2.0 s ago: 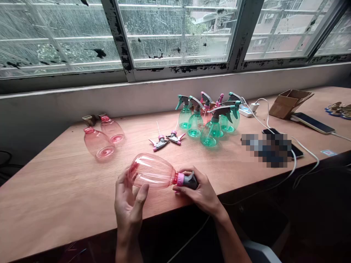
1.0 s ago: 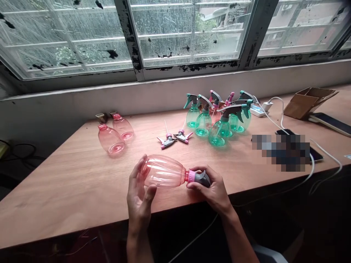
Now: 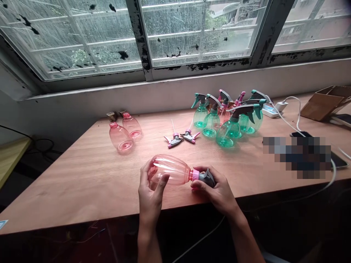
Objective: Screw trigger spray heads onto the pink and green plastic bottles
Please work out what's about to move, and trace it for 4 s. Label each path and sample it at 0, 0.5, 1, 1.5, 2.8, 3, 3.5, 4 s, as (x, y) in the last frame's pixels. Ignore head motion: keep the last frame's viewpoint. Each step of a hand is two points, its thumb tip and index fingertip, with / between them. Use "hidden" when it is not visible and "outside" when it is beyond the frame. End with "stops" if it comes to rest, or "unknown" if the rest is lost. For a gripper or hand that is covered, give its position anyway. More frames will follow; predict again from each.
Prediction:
pink plastic bottle: (169, 170) (173, 165) (174, 165) (172, 172) (171, 179) (171, 177) (172, 179) (169, 180)
left hand: (166, 171)/(155, 158) (171, 178)/(155, 156) (172, 181)/(152, 165) (167, 181)/(157, 159) (169, 191)/(150, 164) (168, 186)/(152, 163) (158, 195)/(151, 159) (153, 173)/(154, 164)
right hand: (192, 181)/(193, 172) (198, 177)/(198, 171) (203, 175)/(202, 167) (203, 185)/(204, 172) (207, 178)/(199, 177) (205, 172)/(198, 177) (206, 178)/(204, 178) (199, 178)/(201, 185)

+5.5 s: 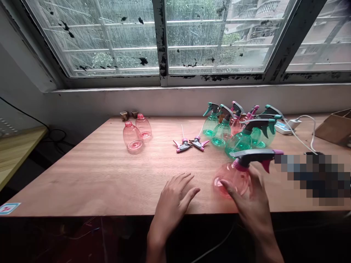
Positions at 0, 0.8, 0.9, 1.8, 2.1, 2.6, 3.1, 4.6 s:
pink plastic bottle: (230, 180) hidden hidden (259, 147) stops
grey and pink trigger spray head: (255, 157) hidden hidden (283, 125) stops
pink plastic bottle: (133, 137) (133, 137) (133, 137) (152, 139) (158, 141) (169, 166) (168, 170) (176, 180)
grey and pink trigger spray head: (183, 147) (183, 147) (183, 147) (190, 158) (200, 170) (213, 168) (230, 165) (216, 183)
left hand: (199, 190)/(198, 176) (183, 177)/(179, 164) (167, 167)/(160, 156) (149, 150)/(134, 137) (163, 147)/(148, 133) (173, 173)/(156, 161) (164, 179)/(148, 160) (167, 179)/(158, 163)

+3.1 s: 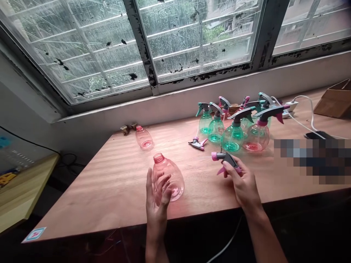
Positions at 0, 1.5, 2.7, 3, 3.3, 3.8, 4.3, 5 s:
pink plastic bottle: (168, 178) (175, 186) (179, 182) (180, 181) (179, 178) (183, 176) (187, 170) (187, 171)
grey and pink trigger spray head: (228, 161) (215, 182) (214, 188) (215, 189) (216, 188) (216, 185) (217, 182) (217, 182)
left hand: (166, 186)/(151, 170) (168, 186)/(160, 171) (172, 184)/(164, 170) (174, 186)/(166, 170) (170, 189)/(166, 172) (179, 185)/(158, 170) (182, 185)/(163, 166) (180, 186)/(167, 167)
right hand: (223, 162)/(223, 155) (212, 183)/(215, 176) (201, 190)/(203, 183) (202, 191)/(205, 185) (202, 190)/(205, 183) (201, 190)/(205, 183) (201, 188)/(205, 180) (203, 187)/(204, 181)

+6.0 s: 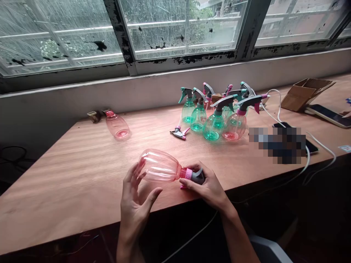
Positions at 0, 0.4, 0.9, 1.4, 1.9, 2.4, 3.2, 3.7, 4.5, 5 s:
left hand: (159, 185)/(137, 163) (158, 180)/(137, 164) (162, 183)/(139, 162) (157, 180)/(142, 165) (155, 181)/(144, 165) (159, 184)/(144, 165) (155, 181)/(144, 165) (152, 179)/(144, 166) (153, 180)/(144, 167) (154, 181)/(140, 164)

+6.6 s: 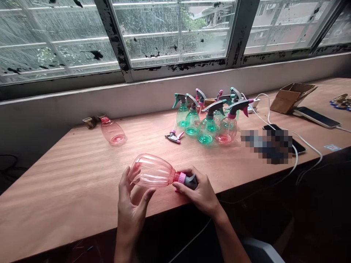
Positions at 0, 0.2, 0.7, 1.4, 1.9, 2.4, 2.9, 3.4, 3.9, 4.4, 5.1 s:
left hand: (153, 185)/(131, 166) (152, 183)/(136, 167) (152, 186)/(135, 170) (156, 191)/(132, 168) (154, 187)/(136, 169) (154, 186)/(138, 168) (154, 190)/(138, 172) (155, 189)/(138, 169) (156, 190)/(138, 170) (151, 190)/(138, 172) (151, 191)/(139, 172)

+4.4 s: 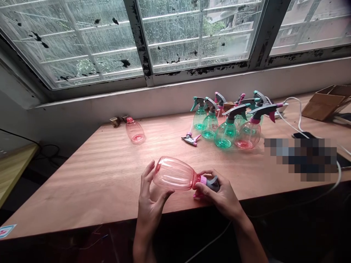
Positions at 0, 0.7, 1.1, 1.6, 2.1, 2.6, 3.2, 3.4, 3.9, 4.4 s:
pink plastic bottle: (175, 174) (177, 173) (174, 177) (176, 177) (165, 204) (161, 206) (178, 210) (184, 208) (194, 205) (155, 191)
grey and pink trigger spray head: (210, 183) (212, 183) (210, 186) (214, 188) (207, 214) (206, 202) (225, 216) (230, 211) (239, 203) (173, 149)
left hand: (171, 186)/(160, 167) (171, 186)/(160, 167) (170, 187)/(159, 169) (168, 196)/(158, 172) (142, 195)/(149, 177) (145, 209)/(141, 186) (156, 190)/(163, 185) (164, 189)/(169, 186) (169, 199)/(175, 192) (131, 202)/(140, 192)
right hand: (196, 185)/(198, 178) (198, 184)/(199, 177) (194, 191)/(197, 179) (197, 190)/(199, 181) (188, 230)/(188, 201) (193, 192)/(188, 201) (218, 199)/(209, 207) (227, 189)/(217, 201) (225, 180)/(224, 199) (208, 191)/(209, 164)

